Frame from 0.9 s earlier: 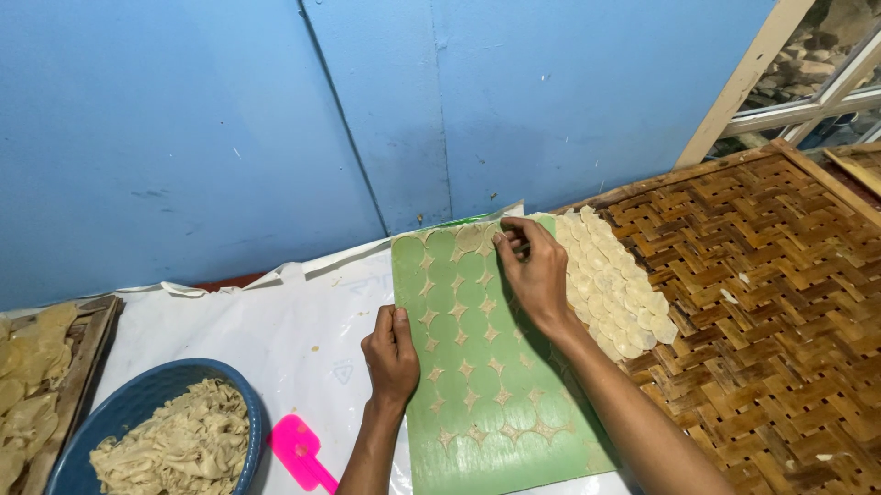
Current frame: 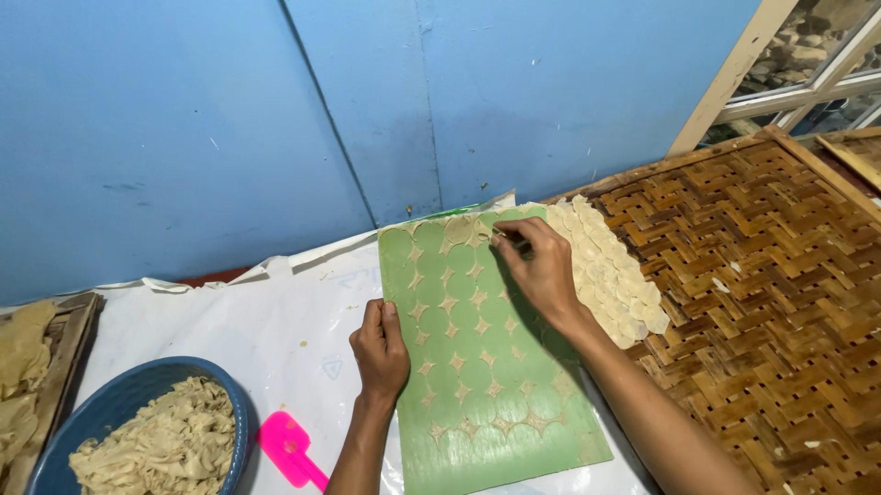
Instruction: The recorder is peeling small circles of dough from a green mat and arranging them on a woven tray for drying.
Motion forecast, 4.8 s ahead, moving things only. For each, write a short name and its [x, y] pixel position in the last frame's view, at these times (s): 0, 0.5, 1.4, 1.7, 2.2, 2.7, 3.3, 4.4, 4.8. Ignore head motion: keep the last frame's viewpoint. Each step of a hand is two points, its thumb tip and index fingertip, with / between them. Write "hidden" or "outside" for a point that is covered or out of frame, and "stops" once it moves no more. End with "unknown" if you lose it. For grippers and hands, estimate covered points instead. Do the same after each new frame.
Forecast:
small dough circle: [485, 227] [485, 224] [582, 219] [610, 220] [596, 198] [594, 195] [593, 202] stops
right hand: [496, 240]/[495, 229] [486, 228]/[488, 223] [579, 225]/[580, 216] [611, 222]/[613, 216] [602, 198]/[606, 193] [601, 191]/[606, 175] [491, 224]/[488, 212] [472, 244]/[479, 245] [471, 245]/[480, 238]

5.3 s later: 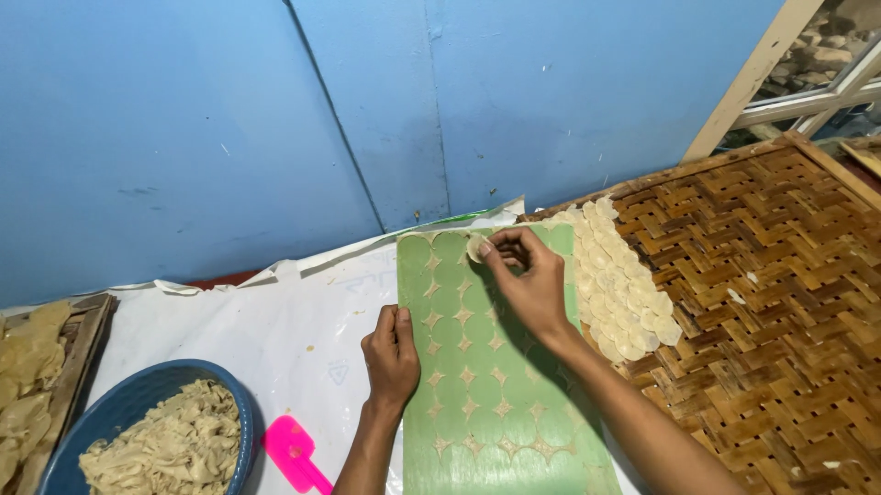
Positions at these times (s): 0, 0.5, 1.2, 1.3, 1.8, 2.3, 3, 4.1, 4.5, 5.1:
small dough circle: [476, 247] [644, 206] [626, 217] [624, 217] [620, 218] stops
small dough circle: [559, 264] [559, 264] [559, 264] [559, 264] [559, 264] [559, 264] [539, 277] [595, 271] [649, 259] [637, 235]
left hand: [404, 313]/[410, 329] [404, 310]/[415, 323] [407, 311]/[415, 327] [407, 311]/[415, 326] [404, 311]/[416, 325] [384, 308]/[400, 325] [385, 308]/[398, 326] [389, 308]/[404, 322] stops
right hand: [480, 252]/[485, 245] [647, 206]/[654, 204] [625, 222]/[631, 216] [623, 220]/[634, 212] [623, 219]/[624, 211] [578, 256]/[573, 244] [552, 269]/[552, 263] [598, 271]/[595, 261] [654, 264]/[651, 256] [637, 234]/[635, 229]

